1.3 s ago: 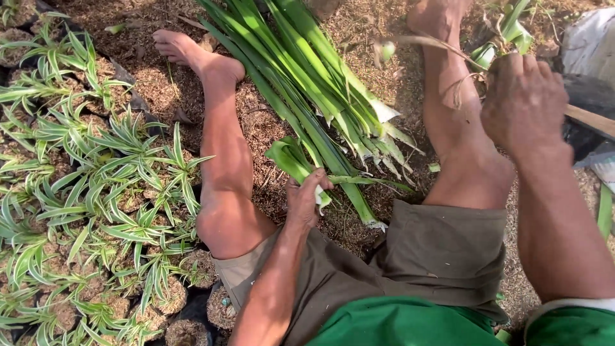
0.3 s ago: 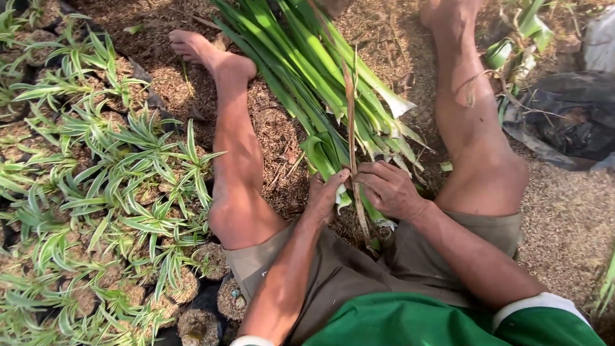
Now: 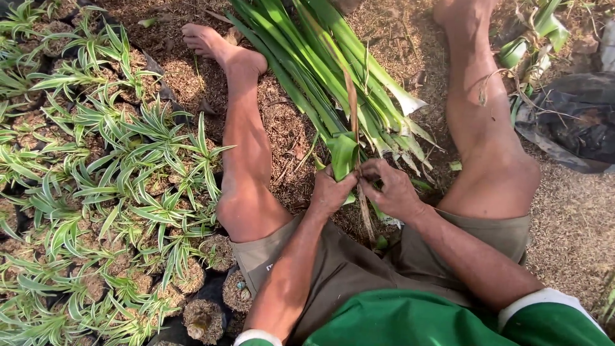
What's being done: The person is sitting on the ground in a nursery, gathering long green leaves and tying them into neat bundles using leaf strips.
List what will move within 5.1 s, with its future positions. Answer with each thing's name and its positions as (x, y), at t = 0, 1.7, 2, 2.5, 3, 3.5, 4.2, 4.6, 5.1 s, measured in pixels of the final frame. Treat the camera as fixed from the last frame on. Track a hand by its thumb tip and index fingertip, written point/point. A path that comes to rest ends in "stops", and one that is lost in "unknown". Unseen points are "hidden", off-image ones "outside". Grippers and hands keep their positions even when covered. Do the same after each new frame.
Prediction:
folded green leaf bundle: (342, 159) (257, 99) (346, 164) (348, 159) (352, 170) (382, 214) (359, 227) (368, 193) (372, 173)
long dry brown leaf strip: (353, 111) (290, 91) (290, 90) (267, 160) (284, 194) (316, 193) (289, 103) (288, 100) (280, 107)
left hand: (357, 176)/(351, 173) (274, 102)/(267, 115) (357, 174)/(353, 181) (328, 158)/(337, 174) (336, 176)/(341, 191) (355, 212)/(354, 219) (359, 211)/(354, 220) (352, 194)/(350, 193) (340, 169)/(347, 176)

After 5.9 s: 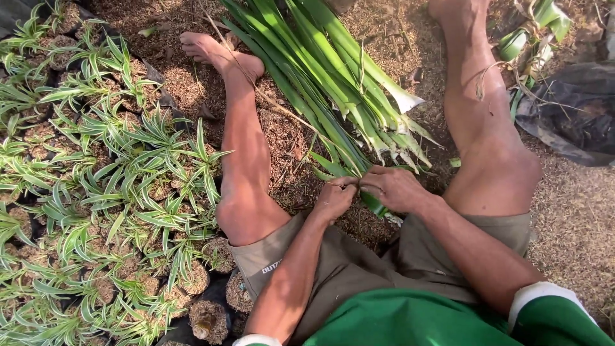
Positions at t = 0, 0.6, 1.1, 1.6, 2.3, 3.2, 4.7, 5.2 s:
folded green leaf bundle: (369, 197) (365, 198) (363, 198) (358, 194) (364, 180) (360, 173) (353, 174) (351, 174)
long dry brown leaf strip: (283, 111) (299, 75) (279, 82) (299, 82) (294, 87) (301, 123) (297, 135) (297, 135)
left hand: (352, 192)/(361, 184) (357, 185)/(355, 178) (359, 183)/(361, 178) (351, 174)/(350, 183) (344, 181)/(347, 182) (354, 191)/(350, 189) (344, 181)/(346, 183) (344, 181)/(344, 182)
right hand: (365, 186)/(365, 187) (363, 175)/(360, 172) (364, 171)/(361, 167) (357, 185)/(356, 178) (374, 167)/(374, 165) (357, 182)/(360, 184) stops

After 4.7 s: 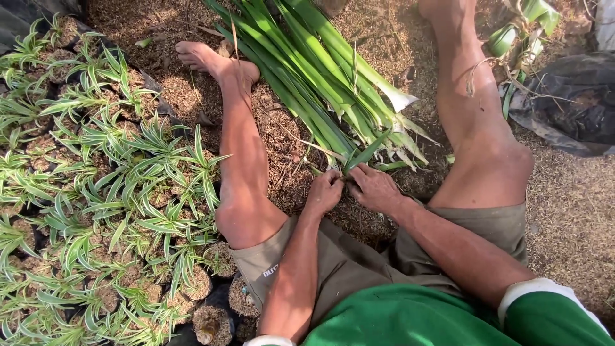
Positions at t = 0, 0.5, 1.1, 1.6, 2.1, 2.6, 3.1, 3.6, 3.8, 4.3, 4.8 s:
folded green leaf bundle: (350, 173) (348, 174) (344, 172) (355, 179) (538, 30) (490, 4) stops
bunch of long green leaves: (358, 62) (358, 62) (358, 62) (358, 62) (358, 62) (343, 61) (340, 50) (348, 40) (343, 43) (331, 70) (238, 121)
left hand: (340, 180)/(343, 182) (340, 180)/(340, 181) (341, 178)/(327, 169) (348, 193)/(338, 172) (322, 166)/(320, 164) (335, 175)/(334, 171) (336, 174)/(336, 170) (335, 172)/(335, 171) (333, 169)/(334, 168) (334, 164)/(334, 164) (291, 160)/(299, 160)
right hand: (350, 185)/(353, 178) (350, 181)/(355, 179) (350, 180)/(353, 175) (378, 171)/(363, 154) (514, 62)/(547, 37) (361, 113)/(379, 108) (376, 96)/(389, 81) (390, 80)/(395, 70) (384, 85)/(388, 71) (363, 110)/(366, 98) (346, 147)/(350, 143)

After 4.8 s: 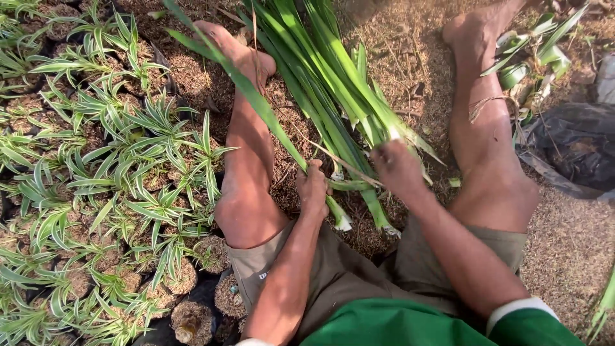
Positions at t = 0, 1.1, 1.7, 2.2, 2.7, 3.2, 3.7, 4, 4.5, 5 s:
bunch of long green leaves: (269, 115) (316, 122) (334, 109) (489, 166) (460, 137) (496, 183) (384, 178) (363, 164) (362, 139) (309, 106)
left hand: (314, 163)/(321, 164) (338, 163)/(349, 170) (352, 172)/(346, 168) (393, 191)/(386, 177) (368, 185)/(359, 174) (377, 208)/(369, 183) (416, 172)/(382, 142) (360, 147)/(354, 122) (372, 131)/(382, 99) (327, 96)/(328, 88)
right hand: (373, 160)/(376, 156) (403, 130)/(412, 137) (357, 217)/(361, 192) (403, 173)/(394, 172) (407, 189)/(408, 180) (400, 191)/(412, 193) (421, 179)/(398, 175) (403, 186)/(381, 157) (384, 182)/(382, 189) (399, 180)/(375, 171)

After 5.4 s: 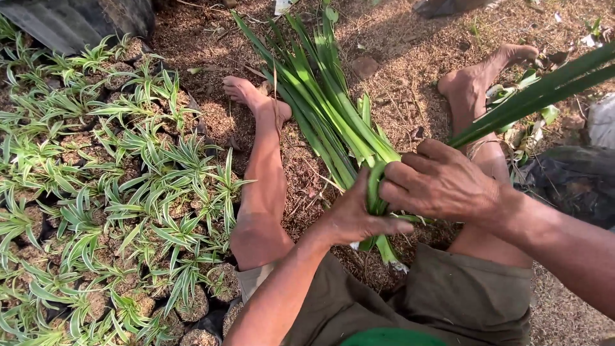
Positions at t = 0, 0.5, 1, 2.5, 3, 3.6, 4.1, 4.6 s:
long dry brown leaf strip: (312, 171) (312, 171) (312, 171) (296, 168) (267, 178) (262, 171) (310, 134) (330, 191)
bunch of long green leaves: (378, 187) (377, 201) (343, 178) (310, 196) (332, 203) (333, 202) (346, 209) (349, 212)
left hand: (399, 223)/(393, 179) (385, 227)/(387, 223) (355, 186)/(343, 169) (319, 206)/(320, 206) (319, 193)/(336, 211) (320, 193)/(333, 206) (339, 203)/(343, 193) (345, 217)/(346, 213)
right hand: (388, 195)/(401, 184) (389, 201)/(370, 186) (370, 176)/(370, 171) (332, 199)/(338, 191) (361, 199)/(360, 201) (361, 203)/(358, 207) (391, 211)/(393, 209) (366, 227)/(364, 224)

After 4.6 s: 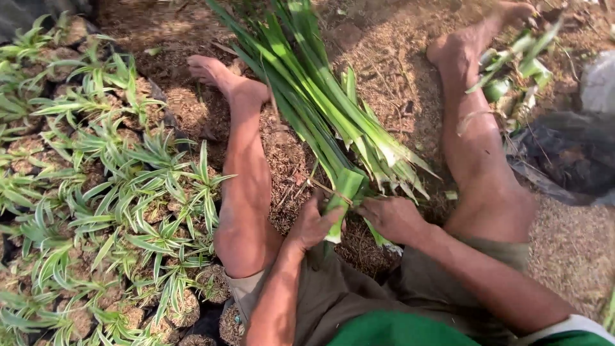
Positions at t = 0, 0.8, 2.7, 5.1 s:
long dry brown leaf strip: (317, 185) (382, 174) hidden hidden
bunch of long green leaves: (343, 200) (374, 219) hidden hidden
left hand: (338, 207)/(340, 199) (375, 224)/(369, 213) (224, 71)/(196, 89) (215, 77)/(203, 81)
right hand: (363, 211)/(361, 207) (382, 194)/(377, 196) unknown

